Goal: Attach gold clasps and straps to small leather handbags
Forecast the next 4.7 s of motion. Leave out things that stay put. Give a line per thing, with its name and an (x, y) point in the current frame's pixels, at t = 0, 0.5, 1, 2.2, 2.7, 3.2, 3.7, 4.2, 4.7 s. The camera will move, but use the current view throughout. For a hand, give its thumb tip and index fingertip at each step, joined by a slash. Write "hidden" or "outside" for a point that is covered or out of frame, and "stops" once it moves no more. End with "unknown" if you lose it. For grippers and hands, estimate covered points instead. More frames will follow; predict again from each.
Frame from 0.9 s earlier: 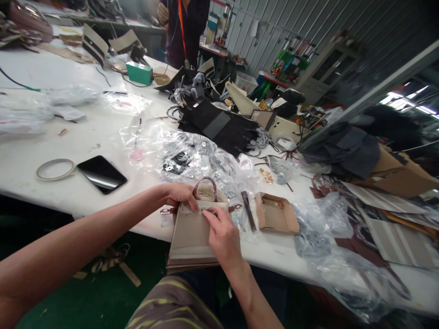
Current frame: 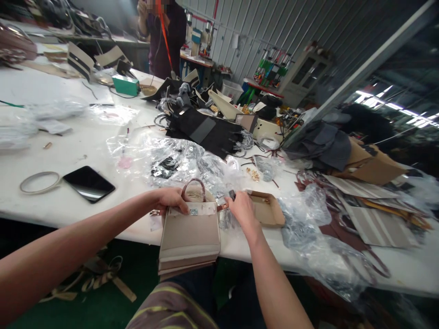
dark metal hand tool: (233, 201) (249, 203) (206, 208) (206, 209) (210, 206) (211, 208) (206, 206) (205, 212) (202, 197)
right hand: (230, 196)/(233, 198) (252, 189)/(252, 194) (211, 189)/(209, 211) (210, 194)/(210, 216) (215, 187)/(215, 210) (218, 185)/(219, 209) (209, 171)/(215, 192) (211, 192)/(212, 216) (211, 167)/(217, 192)

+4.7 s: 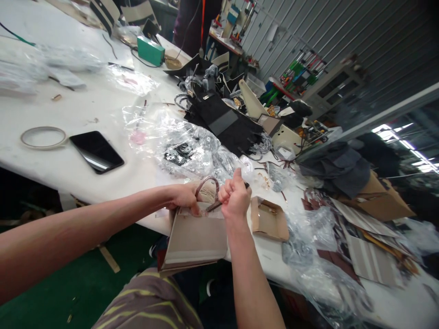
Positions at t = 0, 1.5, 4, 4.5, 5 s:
dark metal hand tool: (226, 198) (217, 195) (229, 217) (257, 195) (253, 204)
right hand: (242, 168)/(238, 195) (215, 161)/(219, 184) (243, 189)/(234, 213) (249, 181)/(252, 187) (229, 227)/(223, 221)

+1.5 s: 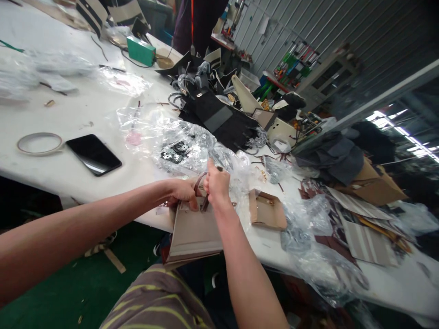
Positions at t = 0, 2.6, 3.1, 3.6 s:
dark metal hand tool: (211, 189) (223, 208) (251, 188) (247, 196)
right hand: (209, 157)/(214, 180) (235, 181)/(228, 205) (243, 175)/(246, 180) (225, 219)/(219, 215)

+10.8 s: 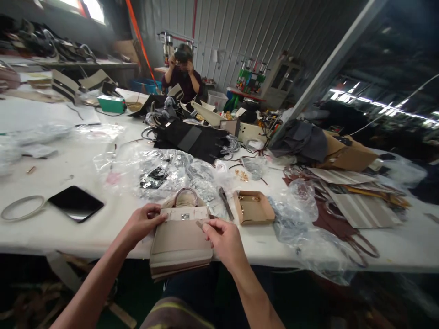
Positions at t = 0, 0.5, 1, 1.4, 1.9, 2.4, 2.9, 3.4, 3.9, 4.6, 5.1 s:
beige handbag with brown handle: (182, 238) (176, 239) (174, 239) (174, 241) (175, 241) (174, 243) (175, 244) (174, 243) (174, 244) (175, 241) (182, 238)
small metal clasp plate: (202, 224) (180, 216) (175, 214) (172, 212) (168, 211) (163, 215) (163, 217) hidden hidden (165, 218) (168, 218)
right hand: (205, 224)/(202, 226) (189, 212)/(181, 214) (165, 221)/(162, 218) (166, 219)/(162, 218) (171, 208)/(167, 201) (165, 215)/(160, 213) (164, 220)/(160, 215) (164, 220)/(157, 217) (167, 218)/(160, 212) (193, 234)/(185, 233) (204, 220)/(199, 217)

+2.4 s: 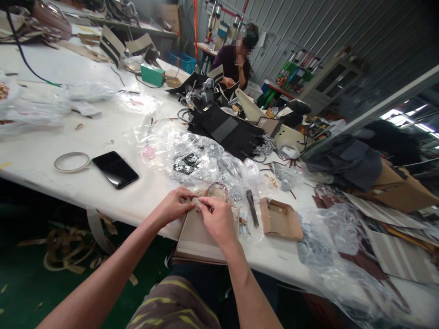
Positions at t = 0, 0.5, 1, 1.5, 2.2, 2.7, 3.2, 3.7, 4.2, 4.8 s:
beige handbag with brown handle: (204, 234) (205, 235) (204, 234) (205, 235) (206, 233) (212, 231) (214, 236) stops
left hand: (199, 204)/(199, 199) (199, 203)/(199, 200) (201, 204)/(199, 200) (199, 203)/(199, 199) (200, 204)/(197, 201) (201, 204)/(197, 195) (224, 224)/(235, 213) (227, 221)/(237, 210) stops
right hand: (200, 204)/(196, 201) (199, 209)/(196, 203) (200, 209)/(193, 205) (203, 209)/(198, 201) (223, 230)/(215, 227) (242, 222)/(237, 218) (235, 224)/(232, 219) (237, 224)/(234, 220) (239, 222)/(234, 220) (241, 218)/(233, 216)

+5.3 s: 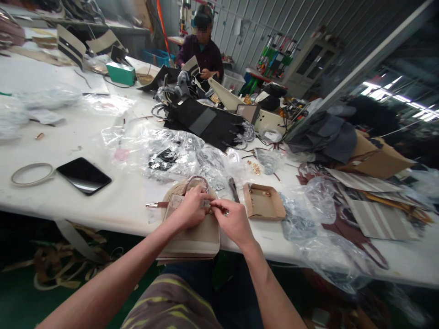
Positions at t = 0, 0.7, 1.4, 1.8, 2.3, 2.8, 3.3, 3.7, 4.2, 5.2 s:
dark metal hand tool: (234, 190) (234, 190) (233, 186) (246, 191) (223, 206) (219, 204) (222, 200) (221, 201) (224, 200) (217, 200)
right hand: (214, 206)/(208, 205) (213, 209)/(206, 203) (227, 183)/(232, 182) (241, 183)/(242, 192) (230, 186)/(223, 205) (218, 182)/(217, 203) (228, 176)/(226, 199) (223, 169)/(224, 192) (230, 175)/(228, 198) (211, 181)/(213, 201)

